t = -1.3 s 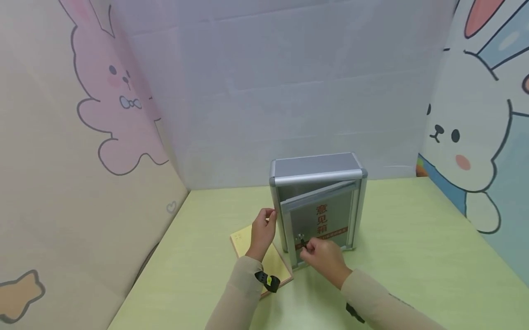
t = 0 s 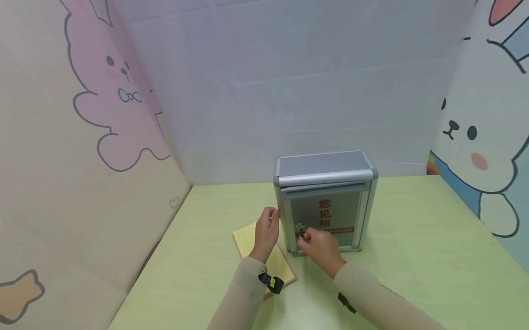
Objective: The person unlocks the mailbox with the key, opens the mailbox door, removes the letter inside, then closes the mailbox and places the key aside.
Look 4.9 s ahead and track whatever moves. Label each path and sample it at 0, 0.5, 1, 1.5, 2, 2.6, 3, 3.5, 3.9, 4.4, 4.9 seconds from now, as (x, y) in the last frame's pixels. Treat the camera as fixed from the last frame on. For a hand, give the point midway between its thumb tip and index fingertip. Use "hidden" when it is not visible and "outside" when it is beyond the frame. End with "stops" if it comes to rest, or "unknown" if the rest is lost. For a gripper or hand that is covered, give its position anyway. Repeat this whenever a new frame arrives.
small key with black head: (301, 234) (300, 232) (300, 231) (300, 230) (301, 229) (299, 229) (299, 229) (299, 229) (298, 233) (311, 246) (318, 252)
right hand: (303, 243) (301, 243) (301, 242) (299, 242) (299, 232) (296, 233) (296, 235) (297, 237) (296, 241) (310, 255) (317, 261)

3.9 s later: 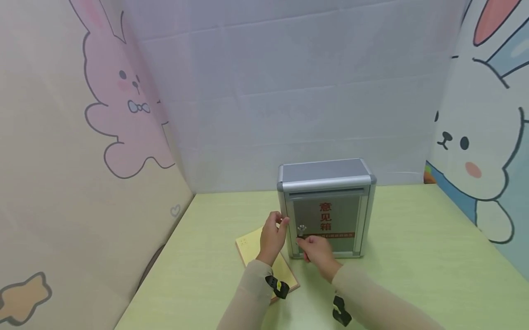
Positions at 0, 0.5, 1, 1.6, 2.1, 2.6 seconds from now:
small key with black head: (301, 237) (314, 250) (320, 256) (323, 263) (323, 275) (324, 281)
right hand: (298, 245) (313, 259) (320, 265) (324, 274) (325, 284) (327, 288)

